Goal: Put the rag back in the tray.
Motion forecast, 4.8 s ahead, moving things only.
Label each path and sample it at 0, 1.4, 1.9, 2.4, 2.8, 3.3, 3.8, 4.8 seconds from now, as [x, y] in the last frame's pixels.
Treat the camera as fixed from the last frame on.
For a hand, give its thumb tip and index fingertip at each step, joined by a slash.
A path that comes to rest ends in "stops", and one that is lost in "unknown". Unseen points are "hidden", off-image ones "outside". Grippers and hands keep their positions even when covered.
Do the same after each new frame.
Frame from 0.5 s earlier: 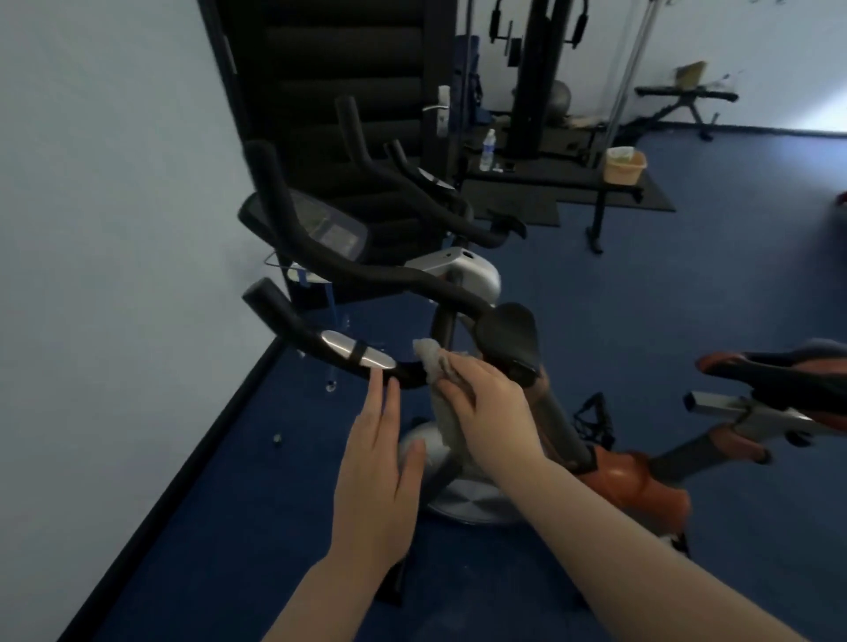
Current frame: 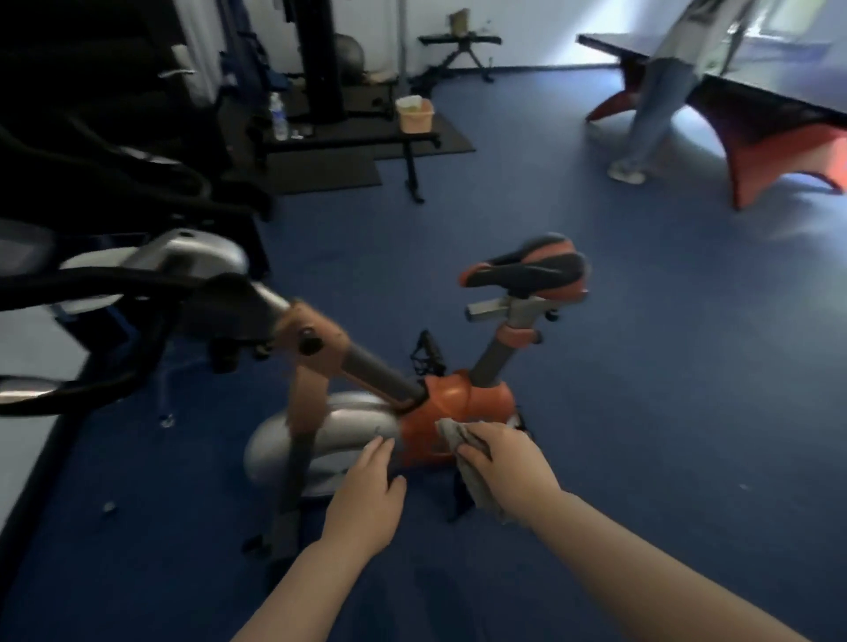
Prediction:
gray cleaning rag: [470, 467] [772, 324] [715, 242] [599, 207] [526, 185] [446, 154] [371, 163] [218, 163]
left hand: [402, 468]/[392, 429] [697, 305]/[683, 302] [651, 245]/[636, 245] [565, 230]/[550, 233] [496, 195]/[483, 200] [423, 175]/[411, 181] [355, 188]/[345, 197] [196, 182]/[186, 192]
right hand: [460, 442]/[455, 439] [764, 309]/[773, 320] [706, 229]/[706, 228] [586, 198]/[586, 199] [513, 178]/[513, 178] [434, 151]/[434, 150] [358, 161]/[357, 161] [205, 162]/[204, 161]

